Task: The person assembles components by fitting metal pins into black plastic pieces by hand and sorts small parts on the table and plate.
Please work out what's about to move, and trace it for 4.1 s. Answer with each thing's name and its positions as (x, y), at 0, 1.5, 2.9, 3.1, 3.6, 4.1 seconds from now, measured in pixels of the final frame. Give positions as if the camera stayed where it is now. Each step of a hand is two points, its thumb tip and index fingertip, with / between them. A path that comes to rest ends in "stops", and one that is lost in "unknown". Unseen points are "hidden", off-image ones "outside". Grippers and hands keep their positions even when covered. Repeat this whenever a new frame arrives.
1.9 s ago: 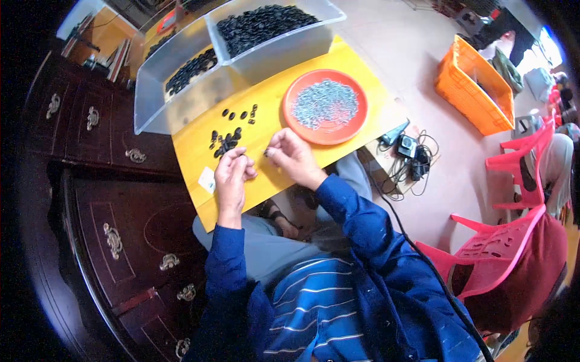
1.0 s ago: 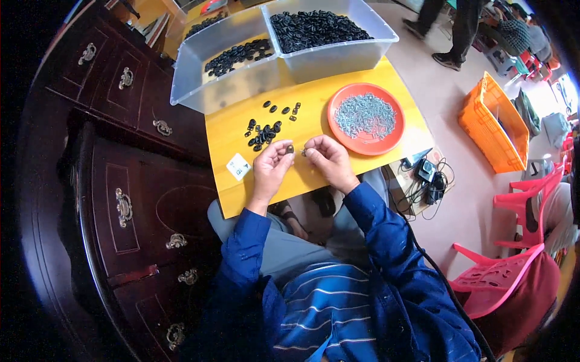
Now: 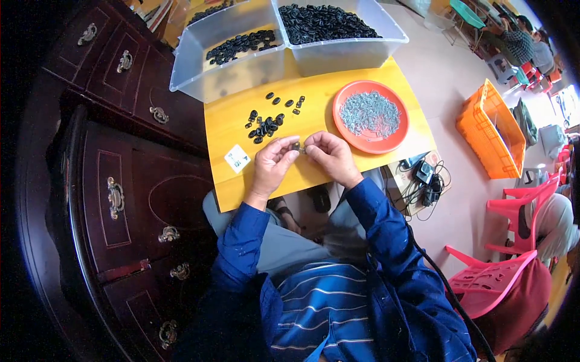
black oval plastic shell: (295, 146) (297, 149) (309, 147) (307, 150) (307, 153) hidden
left hand: (296, 153)/(298, 139) (297, 156)/(300, 142) (312, 154)/(313, 143) (309, 155)/(312, 145) (309, 160)/(312, 150) (227, 55)/(231, 36)
right hand: (308, 148)/(307, 145) (304, 148)/(305, 143) (317, 147)/(309, 148) (317, 148)/(308, 150) (316, 153)/(308, 157) (316, 185)/(305, 187)

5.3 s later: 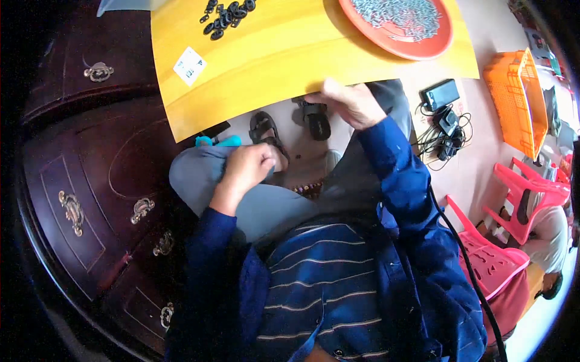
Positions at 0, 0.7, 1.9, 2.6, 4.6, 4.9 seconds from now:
left hand: (272, 160)/(269, 158) (304, 148)/(300, 140) (290, 131)/(287, 125) (291, 144)/(288, 139) (251, 120)/(255, 123) (254, 147)/(258, 150)
right hand: (321, 85)/(314, 68) (372, 130)/(371, 117) (368, 135)/(367, 119) (363, 134)/(363, 117) (364, 56)/(352, 48) (368, 87)/(357, 73)

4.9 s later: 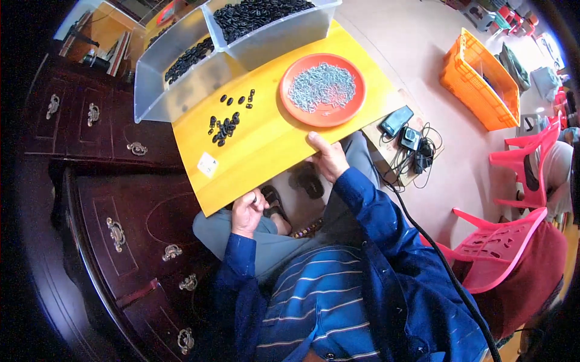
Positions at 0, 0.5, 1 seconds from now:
tiny dark part: hidden (291, 226) (275, 146)
left hand: (251, 194)/(255, 196) (283, 224)/(287, 222) (280, 151)/(274, 141)
right hand: (312, 135)/(306, 129) (327, 155)/(316, 157) (336, 172)/(333, 178)

